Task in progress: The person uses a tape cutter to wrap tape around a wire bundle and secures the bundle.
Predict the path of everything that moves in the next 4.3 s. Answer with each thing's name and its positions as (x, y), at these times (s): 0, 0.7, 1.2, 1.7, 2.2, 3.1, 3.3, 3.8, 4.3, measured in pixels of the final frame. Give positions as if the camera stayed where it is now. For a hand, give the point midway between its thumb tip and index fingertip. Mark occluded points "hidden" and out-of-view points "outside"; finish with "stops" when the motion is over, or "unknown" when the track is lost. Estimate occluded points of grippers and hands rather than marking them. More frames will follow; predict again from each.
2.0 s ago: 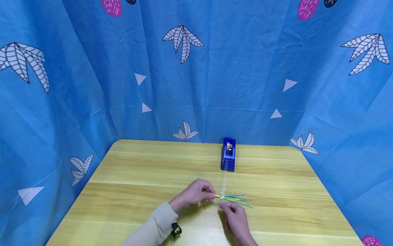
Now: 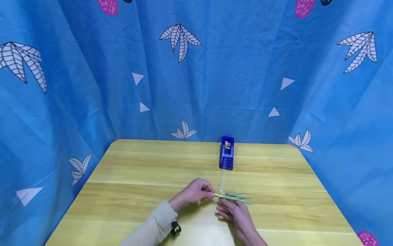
right hand: (224, 197) (225, 193) (225, 192) (239, 187) (232, 190) (230, 193) (230, 192) (230, 192) (232, 187)

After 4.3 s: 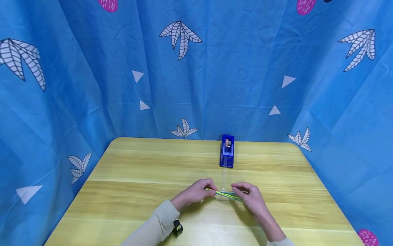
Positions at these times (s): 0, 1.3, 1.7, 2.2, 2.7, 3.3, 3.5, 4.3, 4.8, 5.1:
right hand: (233, 186) (225, 195) (225, 194) (226, 193) (227, 192) (229, 196) (229, 195) stops

